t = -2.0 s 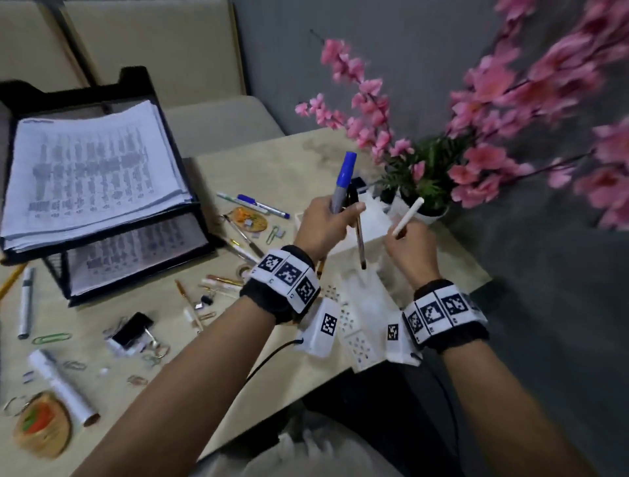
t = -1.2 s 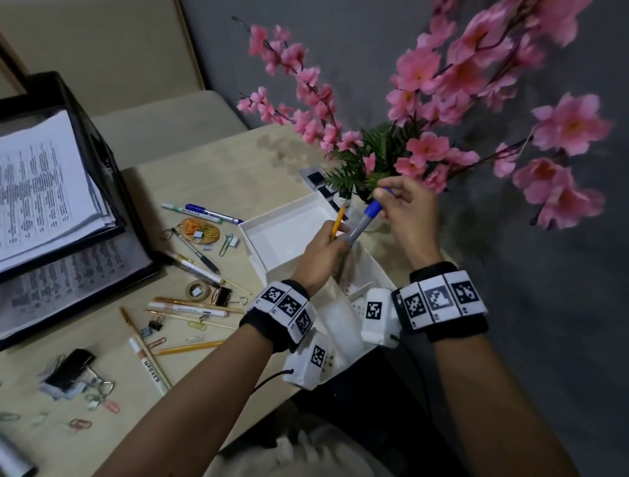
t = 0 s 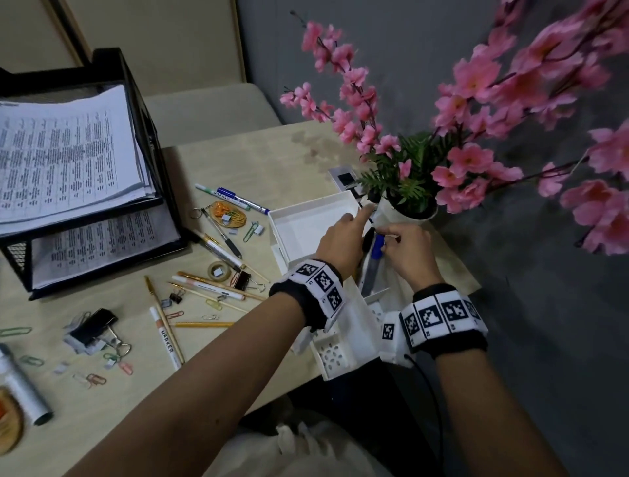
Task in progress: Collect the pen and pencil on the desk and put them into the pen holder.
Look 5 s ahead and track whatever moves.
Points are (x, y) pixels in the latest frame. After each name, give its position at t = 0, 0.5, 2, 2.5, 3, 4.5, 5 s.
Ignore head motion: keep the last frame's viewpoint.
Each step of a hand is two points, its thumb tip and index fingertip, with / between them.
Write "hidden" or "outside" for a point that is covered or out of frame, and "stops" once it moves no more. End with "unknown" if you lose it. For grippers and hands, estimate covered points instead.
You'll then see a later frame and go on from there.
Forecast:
white pen with yellow band: (218, 249) (218, 249) (148, 258) (150, 235) (163, 235) (146, 250) (174, 249)
black and grey pen: (223, 234) hidden (206, 245) (170, 270) hidden hidden hidden
blue-capped ballpoint pen: (243, 201) (243, 201) (243, 201) (243, 201) (243, 201) (176, 282) (194, 284)
white and green pen: (221, 197) (221, 197) (221, 197) (221, 197) (221, 197) (208, 190) (221, 186)
left hand: (360, 236)/(370, 208) (242, 230)/(257, 227) (152, 256)/(155, 266) (154, 226)/(167, 240) (161, 235)/(173, 232) (148, 228)/(147, 241) (185, 244)/(185, 255)
right hand: (392, 238)/(378, 228) (310, 185)/(295, 180) (217, 256)/(226, 255) (196, 248)/(196, 255) (222, 223)/(225, 226) (220, 193)/(225, 193) (213, 198)/(221, 194)

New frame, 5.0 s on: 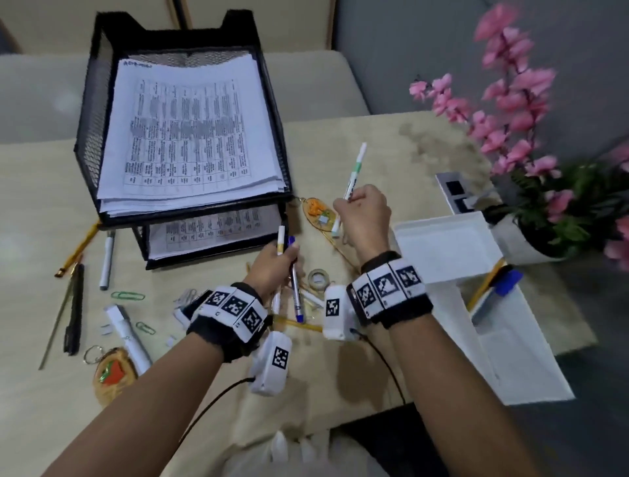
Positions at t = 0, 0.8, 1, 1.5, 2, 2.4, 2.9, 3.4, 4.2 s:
white pen with yellow band: (281, 242) (501, 265) (505, 269) (496, 266) (507, 286) (544, 316) (501, 319) (496, 313) (496, 313)
black and grey pen: hidden (541, 258) (549, 267) (553, 305) hidden hidden hidden hidden hidden
blue-capped ballpoint pen: (295, 280) (494, 313) (500, 313) (508, 310) (518, 306) (525, 303) (525, 303) hidden hidden
white and green pen: (350, 189) (428, 251) (448, 267) (498, 306) (498, 306) (498, 306) (498, 306) hidden hidden
left hand: (298, 241)/(300, 255) (540, 284)/(529, 285) (539, 286)/(532, 288) (501, 278)/(504, 260) (510, 287)/(495, 275) (514, 262)/(503, 277) (505, 272)/(499, 263) (524, 263)/(529, 255) (487, 269)/(488, 249)
right hand: (339, 201)/(347, 197) (590, 270)/(588, 257) (587, 253)/(579, 244) (594, 273)/(584, 267) (533, 275)/(536, 269) (590, 278)/(586, 280) (534, 296)/(521, 294) (532, 300)/(520, 298) (525, 285)/(509, 275)

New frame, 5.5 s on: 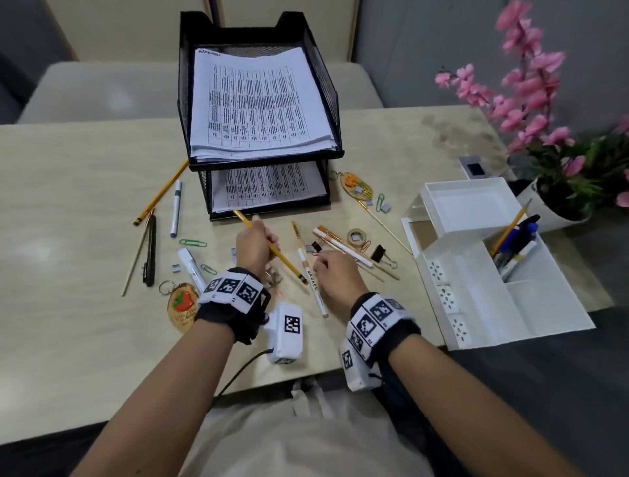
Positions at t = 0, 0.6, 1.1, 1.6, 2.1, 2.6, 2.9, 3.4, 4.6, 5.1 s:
yellow pencil: (271, 247) (290, 249) (287, 225) (443, 183) (534, 234) (507, 235) (515, 237) (515, 237) hidden hidden
white marker with black lettering: (313, 282) (300, 256) (305, 250) (453, 195) (533, 257) (526, 252) (526, 252) hidden hidden hidden
white pen: (343, 248) (343, 248) (332, 238) (547, 211) (547, 265) (531, 262) hidden hidden hidden hidden
orange paintbrush: (358, 252) (358, 252) (358, 252) (358, 252) (358, 252) (358, 252) (358, 252) (358, 252) (280, 239) (282, 236)
thin wooden paintbrush: (385, 228) (385, 228) (385, 228) (385, 228) (385, 228) (385, 228) (385, 228) (385, 228) (374, 223) (291, 246)
thin wooden paintbrush: (354, 264) (354, 264) (354, 264) (354, 264) (354, 264) (354, 264) (354, 264) (354, 264) (354, 264) (336, 250)
left hand: (255, 217)/(271, 233) (292, 226)/(305, 238) (294, 205)/(303, 226) (458, 175)/(455, 186) (545, 241)/(527, 246) (518, 241)/(505, 244) (496, 250)/(489, 252) (372, 217)/(381, 225) (292, 216)/(307, 233) (267, 200)/(278, 215)
right hand: (319, 263)/(316, 274) (305, 265)/(300, 275) (353, 243)/(348, 239) (536, 218)/(599, 173) (576, 228)/(565, 221) (561, 236)/(555, 234) (551, 235)/(537, 235) (418, 229)/(408, 233) (390, 239)/(394, 239) (354, 264)/(359, 266)

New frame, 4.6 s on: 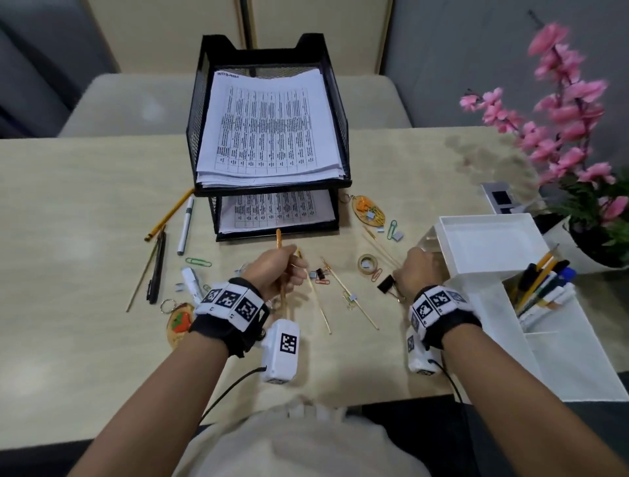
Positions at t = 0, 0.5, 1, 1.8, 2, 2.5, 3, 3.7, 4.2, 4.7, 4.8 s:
wooden paintbrush: (314, 292) (314, 292) (314, 292) (329, 256) (461, 251) (615, 342) (579, 375) hidden hidden hidden hidden
orange paintbrush: (281, 268) (282, 266) (272, 281) (327, 255) (465, 249) (628, 342) (581, 371) hidden hidden hidden hidden
thin wooden paintbrush: (383, 253) (290, 277) (304, 276) (331, 262) (468, 259) (620, 349) (580, 381) hidden hidden hidden hidden
thin wooden paintbrush: (350, 293) (339, 281) (352, 271) (376, 252) (594, 241) outside (581, 390) hidden hidden hidden hidden
thick white marker: (193, 286) (193, 286) (193, 286) (193, 286) (193, 286) (193, 286) (193, 286) (203, 296) (146, 277) (100, 280) (110, 278)
left hand: (295, 244)/(308, 263) (270, 227)/(278, 245) (283, 240)/(298, 254) (342, 236)/(340, 248) (481, 251)/(478, 255) (608, 355)/(591, 340) (530, 327)/(526, 312) (153, 297)/(162, 297) (117, 250)/(137, 261) (95, 256)/(93, 253) (107, 255)/(102, 250)
right hand: (399, 271)/(403, 271) (357, 297)/(361, 300) (325, 305)/(325, 305) (374, 284)/(382, 281) (531, 273)/(546, 262) outside/(627, 369) outside (196, 317)/(210, 316) (143, 292)/(144, 299) (187, 237)/(197, 238) (183, 233)/(185, 238)

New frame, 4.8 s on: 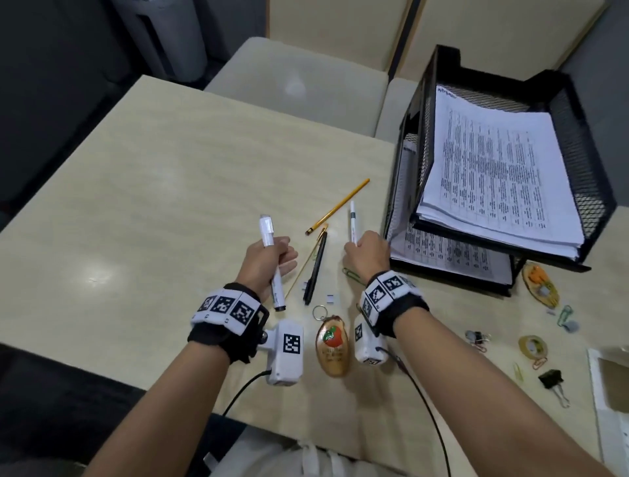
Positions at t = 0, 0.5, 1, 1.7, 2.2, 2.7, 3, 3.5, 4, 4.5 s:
thick white marker: (272, 263) (265, 248) (282, 261) (248, 258) (302, 264) (594, 359) outside outside outside outside
slim white marker with grey tip: (353, 223) (283, 258) (289, 260) (260, 267) (311, 285) hidden hidden hidden outside hidden
black pen: (316, 268) (315, 267) (312, 259) (264, 261) (312, 267) (600, 387) outside outside outside outside
yellow pencil with eraser: (337, 206) (337, 206) (337, 206) (334, 202) (361, 235) outside outside outside outside outside
left hand: (288, 246)/(291, 242) (275, 224)/(279, 235) (297, 240)/(306, 241) (256, 230)/(262, 239) (326, 235)/(322, 250) outside outside outside outside outside
right hand: (352, 244)/(352, 250) (319, 257)/(320, 269) (311, 258)/(312, 264) (322, 205)/(327, 207) (358, 250)/(360, 237) outside outside outside outside outside

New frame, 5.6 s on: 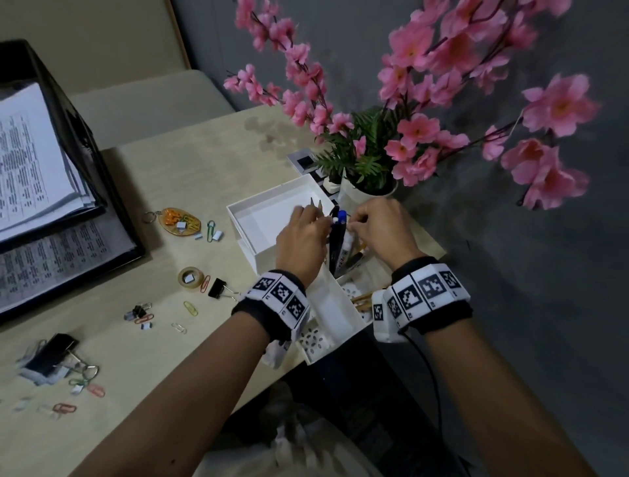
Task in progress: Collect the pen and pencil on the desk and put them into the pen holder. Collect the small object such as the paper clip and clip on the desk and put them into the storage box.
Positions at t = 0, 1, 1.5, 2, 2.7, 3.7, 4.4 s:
yellow paper clip: (191, 308) hidden hidden hidden (121, 319) (146, 281) (149, 283)
silver paper clip: (179, 328) hidden hidden hidden (95, 321) (126, 276) hidden
green paper clip: (210, 231) (210, 231) (210, 231) (210, 231) (210, 231) hidden (171, 218)
left hand: (323, 239)/(326, 237) (58, 355)/(70, 351) (66, 359)/(77, 357) (85, 344)/(108, 341) (95, 301)/(94, 307) (128, 265)/(122, 270) (132, 261)/(123, 263)
right hand: (349, 220)/(348, 224) (183, 312)/(190, 309) (186, 325)/(190, 321) (104, 336)/(106, 342) (207, 287)/(210, 286) (197, 225)/(200, 224) (172, 214)/(165, 218)

